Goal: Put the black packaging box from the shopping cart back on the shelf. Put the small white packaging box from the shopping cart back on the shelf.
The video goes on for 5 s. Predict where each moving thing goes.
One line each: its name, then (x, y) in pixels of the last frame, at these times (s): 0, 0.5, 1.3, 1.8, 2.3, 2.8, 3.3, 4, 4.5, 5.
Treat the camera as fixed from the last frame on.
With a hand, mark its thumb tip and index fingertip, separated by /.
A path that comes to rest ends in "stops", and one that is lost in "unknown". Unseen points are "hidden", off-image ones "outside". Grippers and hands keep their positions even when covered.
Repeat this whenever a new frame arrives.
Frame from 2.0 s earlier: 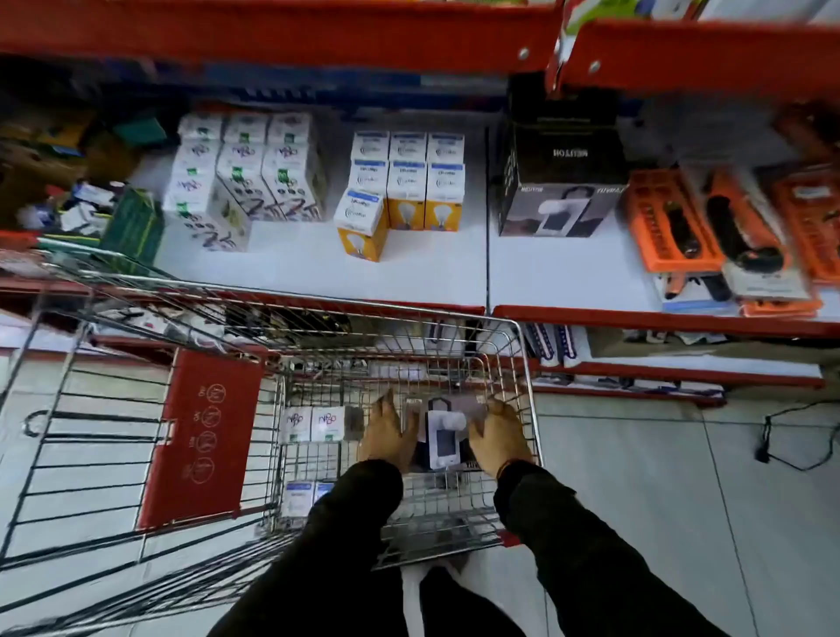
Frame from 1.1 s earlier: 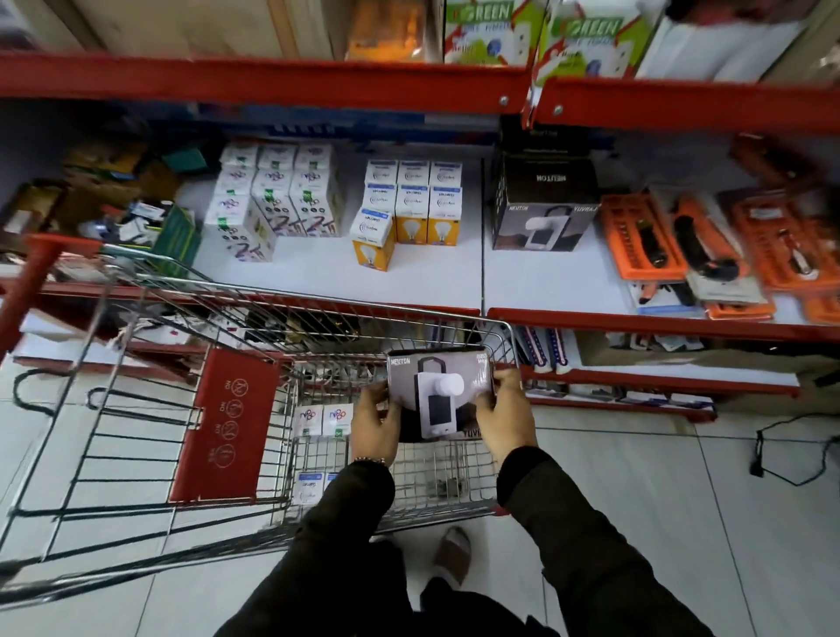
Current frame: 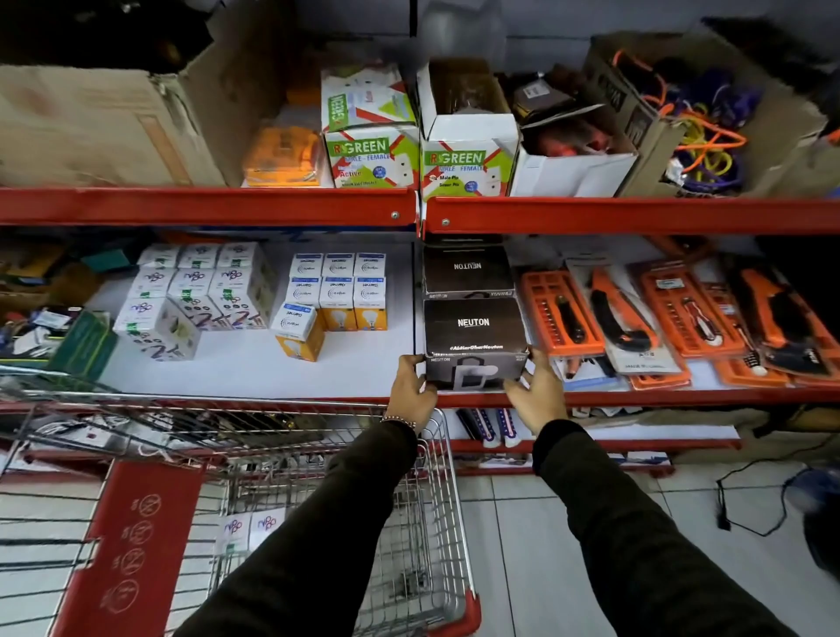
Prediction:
small white Nippo box: (234, 533) (234, 533) (240, 533) (243, 532) (210, 506) (139, 422) (174, 329) (186, 328) stops
small white Nippo box: (266, 527) (266, 527) (266, 527) (261, 529) (240, 501) (189, 414) (210, 331) (220, 327) (228, 330) (228, 330)
left hand: (427, 392)/(426, 363) (409, 398)/(402, 364) (240, 521)/(248, 485) (225, 540)/(244, 507) (195, 526)/(210, 478) (130, 448)/(143, 385) (158, 340)/(177, 300) (163, 336)/(186, 299) (165, 393)/(178, 355) (211, 578)/(231, 525)
right hand: (505, 384)/(520, 348) (503, 403)/(525, 375) (270, 519)/(286, 480) (273, 543)/(270, 505) (237, 532)/(245, 480) (175, 448)/(189, 383) (211, 354)/(207, 311) (226, 341)/(220, 309) (211, 381)/(211, 349) (238, 573)/(247, 523)

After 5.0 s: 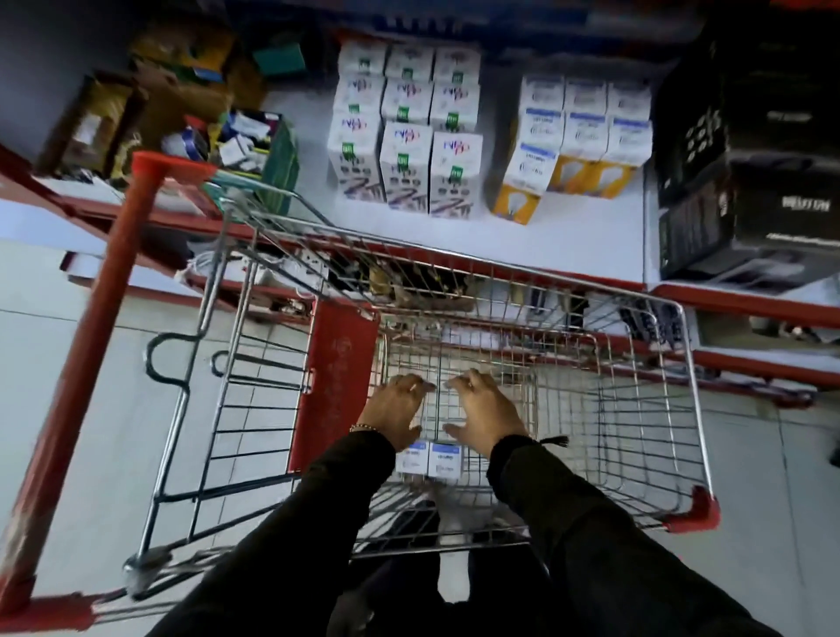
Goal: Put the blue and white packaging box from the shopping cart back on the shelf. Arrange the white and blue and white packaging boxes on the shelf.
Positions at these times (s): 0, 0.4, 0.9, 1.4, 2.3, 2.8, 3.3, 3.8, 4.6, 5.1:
blue and white bulb box: (413, 457) (419, 453) (428, 428) (496, 341) (593, 180) (605, 170) (576, 183) stops
blue and white bulb box: (445, 460) (440, 453) (459, 435) (544, 352) (632, 189) (634, 185) (635, 181) (632, 180) (624, 184) (624, 188)
left hand: (421, 424)/(430, 381) (418, 467)/(422, 425) (418, 437)/(433, 403) (494, 349)/(501, 328) (574, 180)/(593, 156) (612, 183)/(609, 146) (581, 171)/(559, 200) (563, 161)/(557, 211) (527, 171)/(515, 203) (487, 181)/(476, 213)
right hand: (449, 426)/(450, 383) (456, 445)/(451, 422) (462, 455)/(466, 411) (533, 384)/(546, 329) (633, 217)/(635, 162) (645, 200)/(666, 160) (642, 186)/(639, 194) (650, 169)/(625, 190) (642, 184)/(624, 190) (643, 188)/(609, 224)

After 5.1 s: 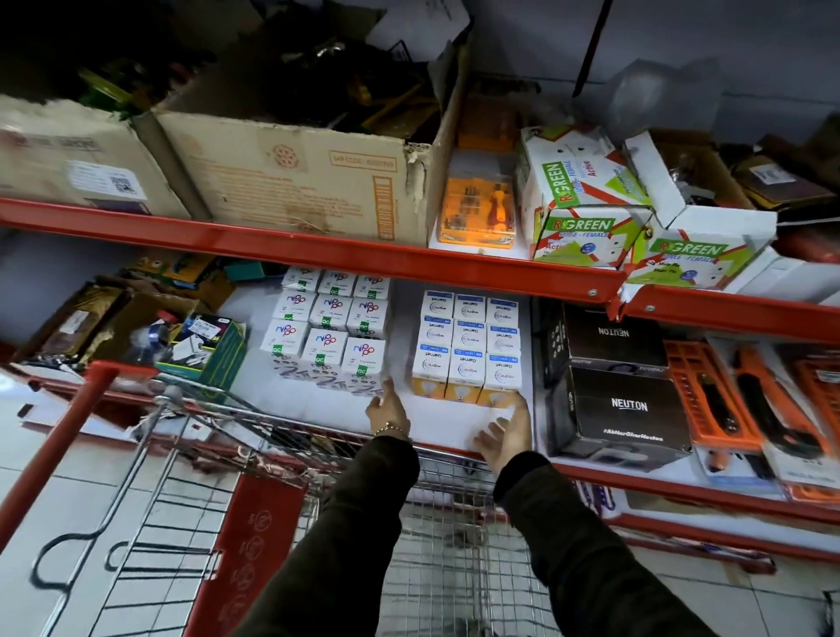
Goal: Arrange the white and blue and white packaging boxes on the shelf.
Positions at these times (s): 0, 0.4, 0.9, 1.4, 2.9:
small white Nippo box: (322, 356) (322, 356) (321, 351) (317, 350) (339, 364)
left hand: (388, 376)/(387, 396) (305, 360)/(314, 383) (325, 348)/(329, 368) (324, 350)/(327, 373) (588, 415)/(561, 403)
right hand: (504, 389)/(490, 412) (383, 370)/(385, 375) (362, 358)/(363, 371) (370, 353)/(384, 381) (697, 440)/(698, 435)

